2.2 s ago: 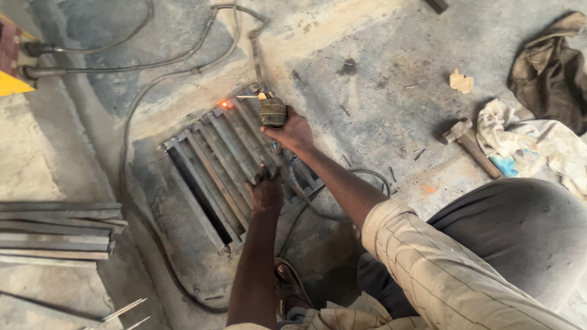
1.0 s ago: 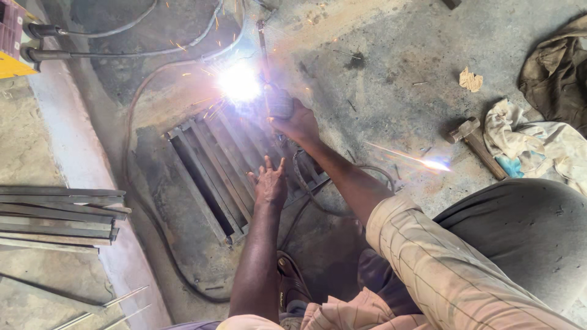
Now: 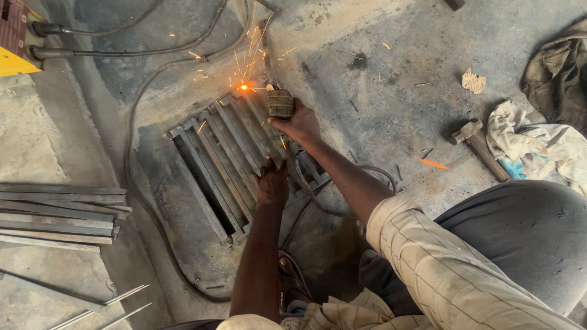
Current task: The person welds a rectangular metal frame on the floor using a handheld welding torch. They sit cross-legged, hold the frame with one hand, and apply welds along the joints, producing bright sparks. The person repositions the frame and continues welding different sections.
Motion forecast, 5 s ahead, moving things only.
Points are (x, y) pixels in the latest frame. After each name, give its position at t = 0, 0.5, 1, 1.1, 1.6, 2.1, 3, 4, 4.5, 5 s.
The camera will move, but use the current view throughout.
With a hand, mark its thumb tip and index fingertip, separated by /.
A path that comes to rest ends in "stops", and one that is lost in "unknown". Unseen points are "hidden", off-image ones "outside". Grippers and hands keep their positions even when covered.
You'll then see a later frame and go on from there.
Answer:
tape-wrapped welding electrode holder: (281, 105) (291, 104) (297, 89) (296, 92) (291, 92) stops
left hand: (276, 182)/(284, 157) (282, 179)/(283, 157) (289, 171)/(289, 148) (296, 169)/(297, 149) (299, 170)/(298, 151) (296, 167)/(298, 150) (297, 172)/(298, 161) (299, 170)/(299, 157) (299, 172)/(300, 158) (298, 171)/(297, 154)
right hand: (271, 122)/(289, 105) (282, 104)/(284, 109) (287, 103)/(302, 94) (284, 105)/(299, 95) (281, 108)/(294, 96) (281, 108)/(297, 94) (283, 104)/(288, 99) (281, 105)/(294, 96) stops

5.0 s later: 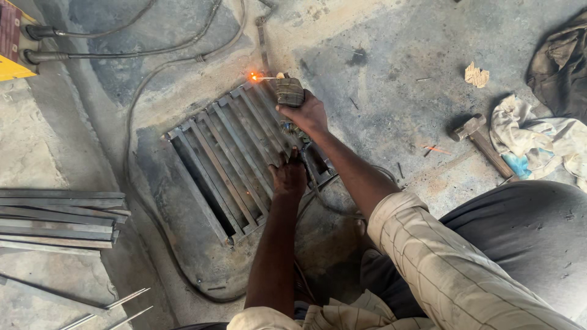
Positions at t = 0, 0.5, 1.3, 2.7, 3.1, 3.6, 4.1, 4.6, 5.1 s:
tape-wrapped welding electrode holder: (290, 93) (291, 92) (294, 83) (371, 201) stops
left hand: (298, 171)/(297, 154) (299, 170)/(300, 154) (300, 170)/(299, 154) (302, 158)/(307, 142) (301, 160)/(307, 142) (299, 158)/(307, 140) (303, 153)/(306, 140) stops
right hand: (280, 108)/(294, 98) (280, 110)/(288, 98) (282, 98)/(294, 88) (357, 220)/(374, 207) (354, 216)/(376, 200) (353, 215)/(375, 199) (352, 218)/(360, 208) (352, 216)/(367, 203) (352, 217)/(361, 206)

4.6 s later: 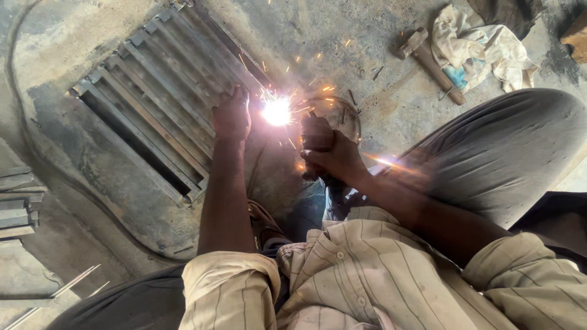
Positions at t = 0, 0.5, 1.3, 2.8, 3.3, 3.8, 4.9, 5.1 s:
tape-wrapped welding electrode holder: (316, 136) (316, 136) (315, 140) (303, 143) stops
left hand: (242, 108)/(243, 90) (243, 106)/(243, 91) (244, 109)/(242, 94) (227, 106)/(227, 95) (226, 115)/(228, 100) (228, 96)/(225, 87) (223, 100)/(216, 91) (228, 108)/(224, 94)
right hand: (304, 155)/(316, 141) (304, 155)/(311, 144) (305, 155)/(315, 138) (294, 165)/(311, 143) (296, 165)/(313, 143) (293, 165)/(297, 160) (295, 164)/(303, 150) (293, 164)/(306, 144)

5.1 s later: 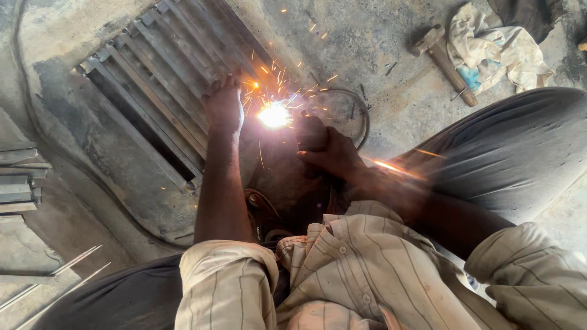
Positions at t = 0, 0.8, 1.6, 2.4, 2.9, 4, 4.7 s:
tape-wrapped welding electrode holder: (311, 136) (307, 152) (296, 147) (296, 147) (298, 143) (284, 156) (284, 157)
left hand: (239, 92)/(235, 76) (225, 95)/(217, 79) (219, 92)/(216, 84) (219, 93)/(213, 81) (218, 99)/(219, 87) (205, 119)/(211, 108) (207, 120)/(211, 110)
right hand: (302, 155)/(317, 136) (287, 165)/(296, 148) (287, 168)/(295, 149) (288, 166)/(299, 150) (286, 164)/(301, 139) (277, 178)/(292, 148) (278, 179)/(291, 150)

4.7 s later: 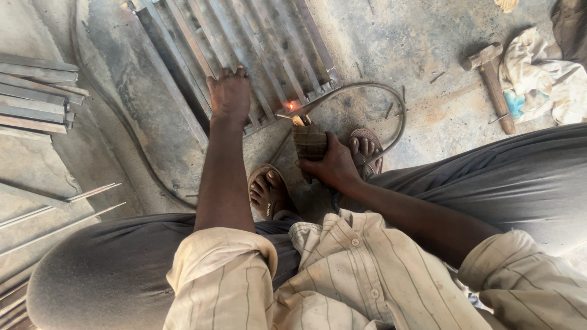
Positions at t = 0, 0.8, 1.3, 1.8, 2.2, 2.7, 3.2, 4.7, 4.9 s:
tape-wrapped welding electrode holder: (310, 143) (310, 144) (308, 145) (309, 144) (309, 141) (298, 139) (295, 146) stops
left hand: (240, 89)/(246, 79) (244, 81)/(239, 72) (231, 73)/(231, 69) (241, 83)/(237, 74) (243, 85)/(243, 80) (230, 96)/(231, 83) (226, 91)/(234, 81) (229, 77)/(225, 69) (233, 82)/(225, 71)
right hand: (299, 164)/(318, 138) (302, 162)/(309, 157) (303, 162)/(311, 149) (298, 162)/(310, 141) (298, 160)/(313, 133) (292, 157)/(308, 126) (291, 167)/(303, 137) (289, 166)/(297, 145) (288, 167)/(297, 142)

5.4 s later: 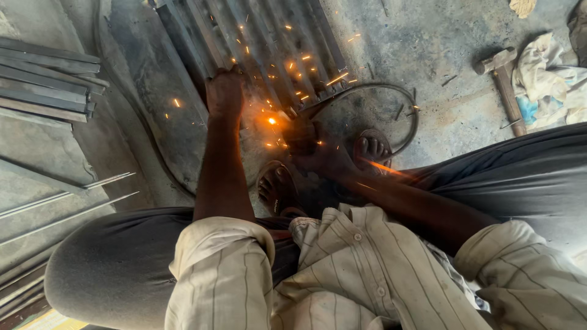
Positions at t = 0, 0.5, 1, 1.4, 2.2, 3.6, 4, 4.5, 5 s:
tape-wrapped welding electrode holder: (299, 138) (293, 147) (288, 146) (289, 148) (288, 146) (270, 148) stops
left hand: (233, 85)/(238, 73) (231, 90)/(231, 86) (228, 83)/(228, 75) (224, 80)/(226, 73) (230, 75)/(232, 72) (230, 86)/(230, 72) (226, 77)/(228, 69) (225, 77)/(227, 70) (228, 80)/(228, 74)
right hand: (292, 159)/(303, 124) (291, 169)/(307, 129) (284, 170)/(297, 132) (283, 172)/(293, 137) (283, 172)/(290, 142) (273, 173)/(282, 131) (272, 173)/(280, 132) (271, 172)/(279, 133) (271, 168)/(277, 132)

